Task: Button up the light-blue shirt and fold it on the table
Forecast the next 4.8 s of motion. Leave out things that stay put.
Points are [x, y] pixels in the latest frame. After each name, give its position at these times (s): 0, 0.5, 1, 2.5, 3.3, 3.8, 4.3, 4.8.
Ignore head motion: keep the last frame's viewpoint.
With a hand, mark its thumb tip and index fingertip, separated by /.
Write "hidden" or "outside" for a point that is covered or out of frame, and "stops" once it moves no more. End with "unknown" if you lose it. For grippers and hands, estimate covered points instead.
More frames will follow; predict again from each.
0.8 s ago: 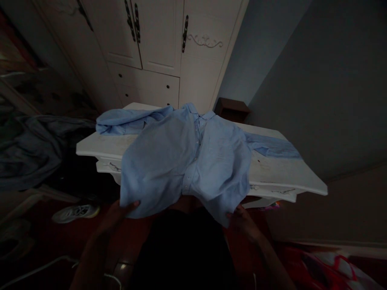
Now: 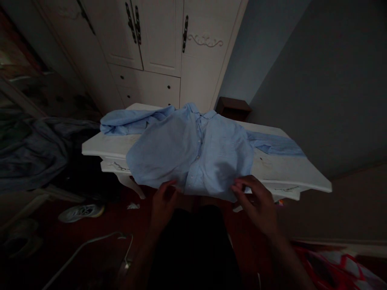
left hand: [179, 189]/[176, 183] [198, 192]/[198, 185] [195, 177]/[193, 176] [195, 177]/[198, 176] [199, 178]/[198, 172] [196, 174]/[199, 171] [192, 170]/[195, 170] [198, 171]/[196, 169]
right hand: [234, 188]/[230, 183] [202, 180]/[199, 180] [206, 178]/[205, 181] [203, 178]/[198, 178] [200, 175]/[195, 172] [200, 171]/[196, 170] [196, 168]/[195, 170] [197, 167]/[195, 169]

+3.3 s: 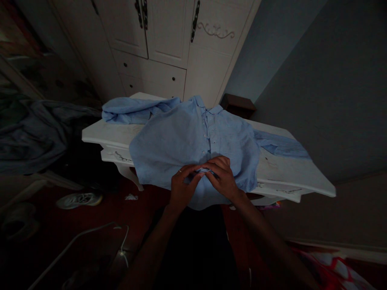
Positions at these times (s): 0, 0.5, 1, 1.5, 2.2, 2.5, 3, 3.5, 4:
left hand: [203, 174]/[203, 168] [200, 169]/[204, 166] [196, 165]/[199, 166] [203, 167]/[200, 165] [196, 167]/[198, 165] [196, 169]/[200, 169] [197, 179]/[198, 174] [200, 174]/[200, 177] [196, 175]/[195, 177]
right hand: [205, 170]/[199, 167] [205, 167]/[201, 165] [201, 163]/[199, 165] [202, 163]/[199, 164] [203, 164]/[201, 159] [208, 177]/[204, 175] [202, 175]/[200, 177] [203, 176]/[200, 178] [201, 177]/[198, 181]

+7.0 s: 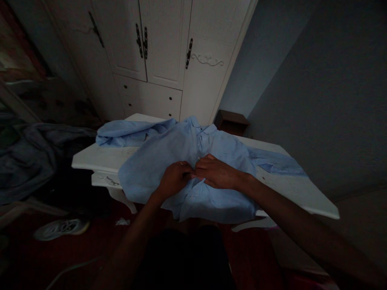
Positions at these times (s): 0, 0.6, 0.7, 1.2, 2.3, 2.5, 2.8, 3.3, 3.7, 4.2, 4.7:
left hand: [193, 175]/[196, 178] [194, 174]/[197, 176] [194, 173]/[196, 176] [195, 173]/[199, 175] [196, 173]/[200, 175] [195, 173]/[198, 175] [194, 173]/[198, 175] [197, 174]/[200, 176] [195, 175]/[201, 178] [201, 184]/[201, 176] [191, 179]/[199, 173]

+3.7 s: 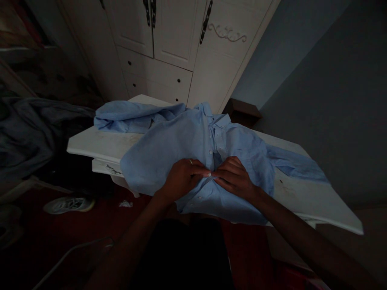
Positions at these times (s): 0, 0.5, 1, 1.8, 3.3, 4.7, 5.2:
left hand: [207, 173]/[213, 176] [213, 184]/[213, 175] [202, 177]/[211, 170] [201, 174]/[209, 169] [202, 175]/[203, 166] [202, 176]/[197, 172] [201, 174]/[200, 174]
right hand: [214, 177]/[211, 177] [213, 177]/[210, 175] [214, 174]/[208, 174] [219, 176]/[214, 173] [209, 177]/[206, 179] [207, 180]/[208, 182] [207, 181]/[208, 181]

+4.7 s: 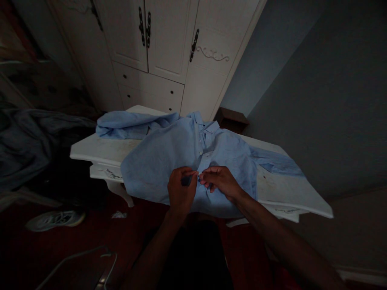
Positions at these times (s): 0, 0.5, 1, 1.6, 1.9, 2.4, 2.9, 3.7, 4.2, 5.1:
light-blue button-up shirt: [197, 163] [197, 163] [197, 164] [197, 164] [198, 163] [197, 161] [197, 154] [194, 152] [194, 153] [197, 155]
left hand: [195, 173]/[190, 170] [194, 172]/[193, 172] [196, 179]/[193, 170] [187, 190]/[183, 171] [186, 174]/[182, 168] [197, 159]/[200, 161] [199, 154]/[201, 156] [199, 153]/[202, 156] [200, 155]/[202, 157] [198, 159]/[201, 148]
right hand: [199, 177]/[200, 179] [199, 176]/[200, 178] [201, 175]/[204, 171] [233, 186]/[234, 168] [239, 181]/[236, 170] [219, 158]/[200, 151] [215, 161]/[209, 161] [204, 156]/[201, 158] [205, 156]/[201, 158] [200, 159]/[198, 157]

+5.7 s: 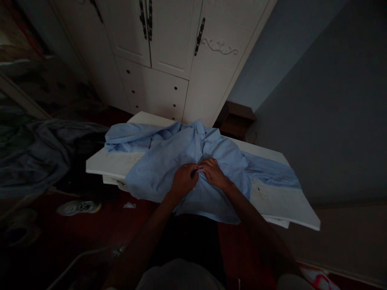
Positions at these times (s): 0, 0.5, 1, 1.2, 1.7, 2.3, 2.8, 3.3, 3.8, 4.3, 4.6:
left hand: [197, 173]/[198, 167] [200, 172]/[201, 172] [198, 172]/[201, 173] [197, 172]/[199, 174] [197, 171]/[198, 173] [197, 171]/[200, 173] [195, 171]/[196, 162] [195, 170]/[195, 162] [195, 172]/[197, 165] [177, 167]/[177, 158] [175, 173]/[170, 160]
right hand: [200, 171]/[196, 169] [201, 170]/[197, 170] [202, 169]/[198, 171] [203, 169]/[199, 171] [202, 170]/[200, 164] [200, 175]/[200, 174] [200, 174]/[200, 174] [199, 176]/[199, 177] [198, 173]/[199, 176] [234, 184]/[242, 176] [244, 186]/[245, 179]

